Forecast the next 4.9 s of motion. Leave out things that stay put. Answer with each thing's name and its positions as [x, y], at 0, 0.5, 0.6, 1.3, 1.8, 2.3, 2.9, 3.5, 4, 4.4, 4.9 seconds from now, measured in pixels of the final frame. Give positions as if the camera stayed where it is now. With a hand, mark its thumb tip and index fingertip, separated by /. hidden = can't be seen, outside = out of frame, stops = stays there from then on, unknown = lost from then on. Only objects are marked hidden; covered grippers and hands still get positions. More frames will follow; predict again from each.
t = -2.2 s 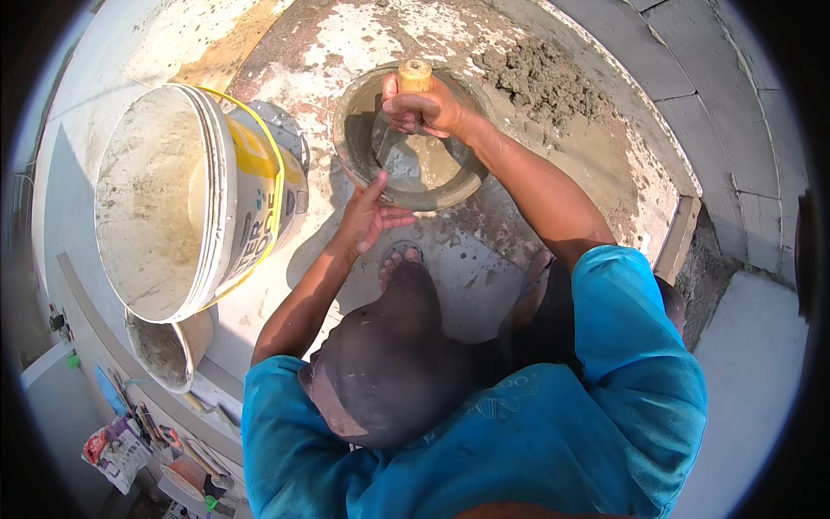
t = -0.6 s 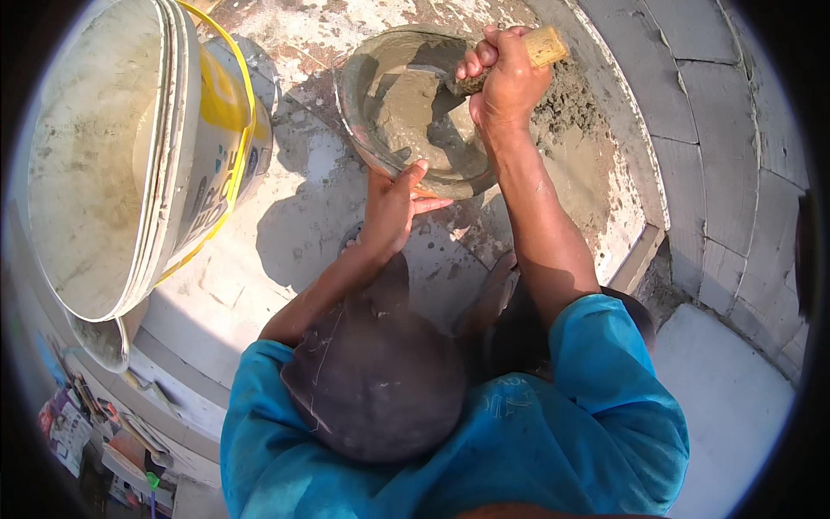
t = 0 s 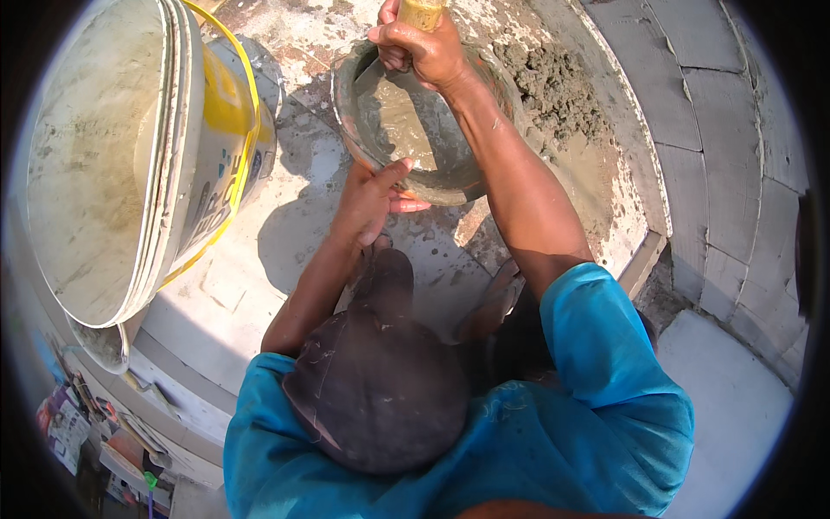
wooden-handled trowel: [402, 54] [435, 41] [409, 68] [482, 61] [495, 87] [464, 95] [471, 86] [475, 77] [517, 67] [421, 29] [480, 33]
left hand: [406, 160]/[397, 142] [414, 160]/[409, 145] [412, 158]/[404, 141] [435, 161]/[421, 141] [431, 165]/[417, 144] [426, 170]/[410, 148] [423, 161]/[411, 141] [421, 166]/[410, 145] [424, 163]/[404, 142] [415, 145]/[407, 132] [415, 156]/[399, 138]
right hand: [381, 27]/[387, 41] [436, 6]/[431, 24] [386, 49]/[399, 50] [494, 29]/[496, 38] [518, 47]/[530, 58] [487, 44]/[504, 54] [504, 35]/[518, 49] [495, 29]/[507, 45] [559, 7]/[566, 24] outside/[411, 2] outside/[514, 1]

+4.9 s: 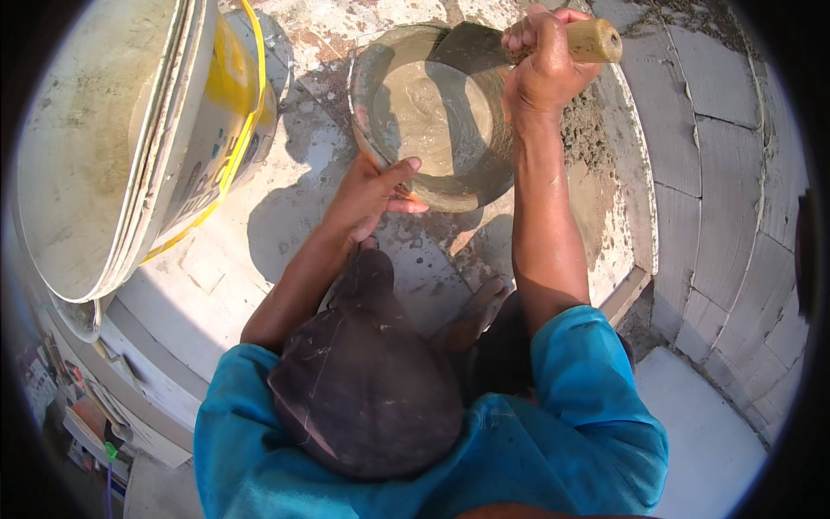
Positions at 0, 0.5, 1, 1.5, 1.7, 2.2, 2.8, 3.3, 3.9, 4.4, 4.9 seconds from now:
round mortar mixing bucket: [434, 118] [433, 112] [441, 110] [448, 110] [447, 108] [447, 119] [453, 114] [451, 111] [445, 107] stops
wooden-handled trowel: [511, 49] [472, 108] [455, 139] [485, 118] [463, 36] [503, 152] [495, 149] [506, 124] [503, 119] [484, 113] [484, 140]
left hand: [420, 162]/[406, 141] [405, 150]/[401, 135] [429, 148]/[409, 124] [432, 146]/[407, 115] [431, 148]/[398, 113] [442, 167]/[422, 144] [428, 148]/[401, 117] [420, 158]/[412, 139] [408, 147]/[392, 115] [406, 141]/[395, 111] [400, 141]/[393, 118]
right hand: [535, 8]/[552, 24] [493, 72]/[513, 83] [518, 161]/[489, 121] [534, 133]/[509, 115] [511, 50]/[477, 28] [503, 157]/[524, 154] [493, 145]/[508, 125] [508, 143]/[515, 126] [498, 143]/[512, 135] [489, 134]/[504, 122] [478, 157]/[493, 137]

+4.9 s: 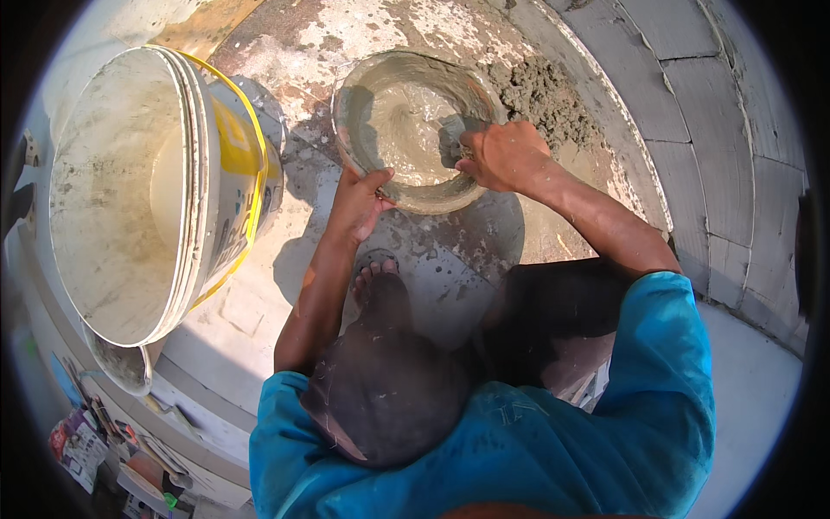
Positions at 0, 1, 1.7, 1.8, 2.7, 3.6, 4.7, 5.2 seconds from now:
wooden-handled trowel: [464, 148] [471, 131] [495, 124] [500, 126] [514, 99] [598, 127] [546, 114] [560, 115]
yellow-rimmed plastic cup: hidden hidden hidden hidden hidden [210, 82] [76, 207] [143, 127]
left hand: [391, 168]/[381, 147] [179, 178]/[167, 156] [131, 109]/[138, 127] [100, 84]/[110, 106] unknown
right hand: [462, 165]/[473, 143] [494, 147]/[494, 120] [510, 145]/[521, 125] [512, 144]/[520, 124] [535, 139]/[535, 119] [598, 155]/[604, 129] [567, 174]/[570, 148] [567, 175]/[572, 152]

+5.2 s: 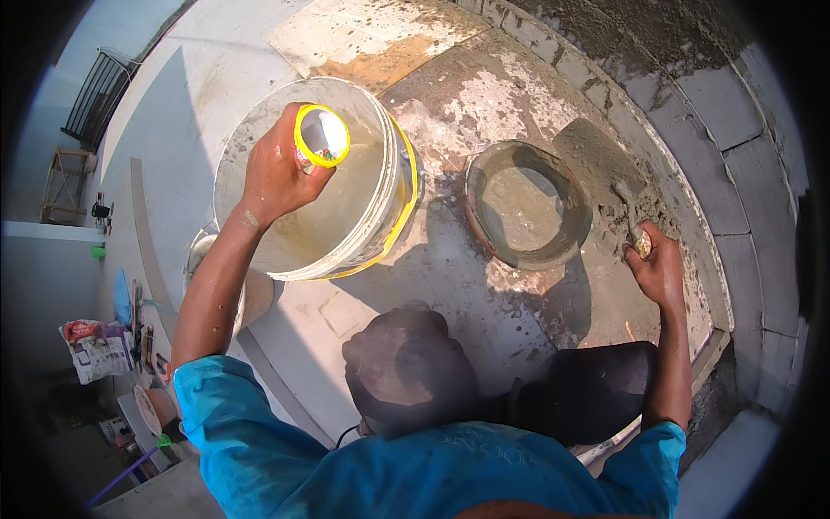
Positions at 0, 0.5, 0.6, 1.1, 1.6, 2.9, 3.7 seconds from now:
wooden-handled trowel: [628, 202] [630, 214] [625, 211] [620, 197] [639, 205] [551, 160] [557, 165]
yellow-rimmed plastic cup: [320, 138] [363, 192] [357, 177] [293, 100] [483, 157] [328, 233] [328, 233]
left hand: [334, 163]/[320, 118] [366, 205]/[364, 192] [368, 190]/[366, 175] [341, 132]/[342, 93] [476, 161]/[502, 142] [484, 234]/[475, 225] [501, 221]/[500, 223]
right hand: [629, 251]/[636, 234] [630, 255]/[638, 245] [632, 257]/[640, 248] [622, 243]/[629, 222] [632, 242]/[649, 218] [566, 163]/[579, 150] [574, 180]/[576, 171]

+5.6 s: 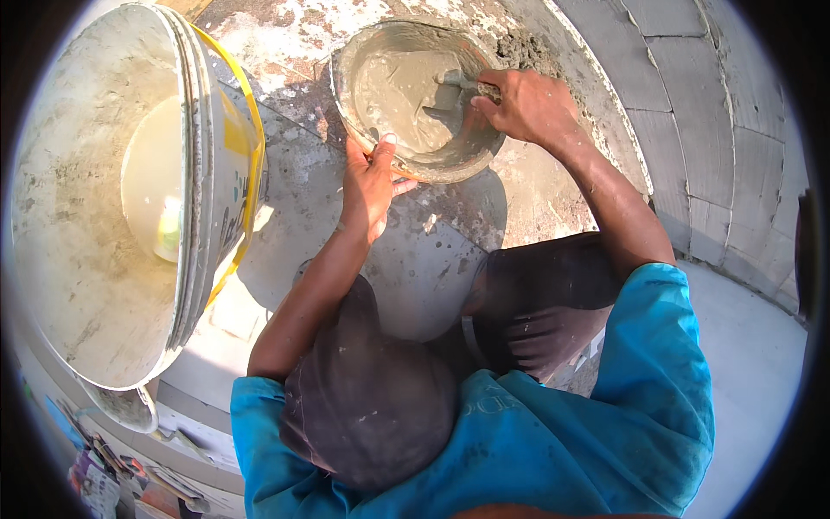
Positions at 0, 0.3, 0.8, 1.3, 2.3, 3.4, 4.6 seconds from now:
round mortar mixing bucket: [418, 101] [411, 87] [435, 80] [434, 83] [434, 83] [415, 93] [409, 94]
wooden-handled trowel: [467, 86] [454, 69] [450, 11] [455, 99] [494, 108] [458, 95] [450, 100]
left hand: [391, 137]/[379, 127] [386, 125]/[373, 116] [404, 114]/[385, 104] [400, 109]/[376, 99] [408, 114]/[366, 91] [389, 127]/[378, 119] [369, 127]/[348, 116]
right hand: [476, 124]/[482, 108] [475, 98]/[478, 77] [492, 8]/outside [474, 92]/[460, 83] [498, 100]/[503, 85] [470, 112]/[471, 94] [468, 129]/[472, 118]

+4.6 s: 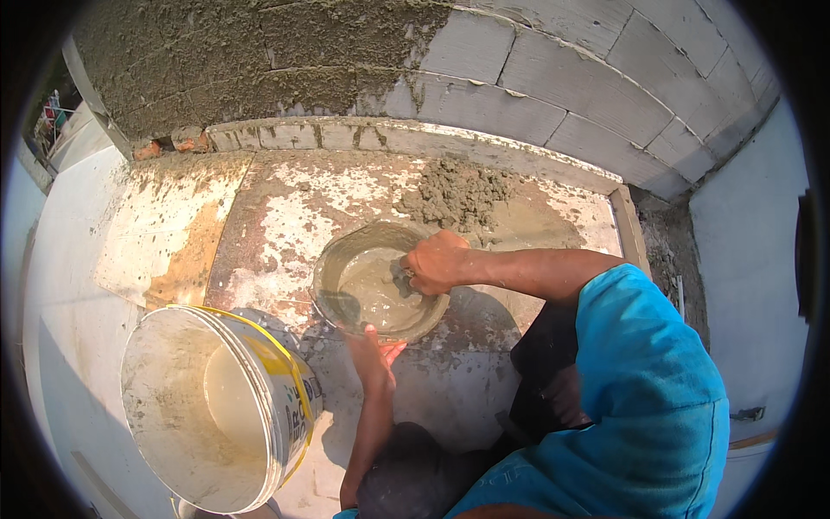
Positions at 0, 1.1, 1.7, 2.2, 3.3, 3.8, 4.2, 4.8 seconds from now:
round mortar mixing bucket: [381, 282] [378, 283] [385, 279] [435, 245] [479, 99] [474, 94] [481, 99] [454, 166]
wooden-handled trowel: [403, 272] [396, 277] [415, 272] [396, 217] [536, 101] [518, 80] [540, 106] [501, 115]
left hand: [364, 323]/[351, 319] [365, 322]/[364, 330] [388, 323]/[371, 317] [441, 296]/[422, 284] [486, 135]/[435, 138] [480, 128]/[455, 126] [504, 130]/[476, 130] [473, 198]/[455, 203]
right hand: [426, 284]/[426, 273] [420, 289]/[420, 283] [433, 271]/[427, 262] [427, 199]/[417, 193] [558, 101]/[548, 97] [539, 82]/[528, 79] [556, 102]/[541, 94] [528, 114]/[512, 100]

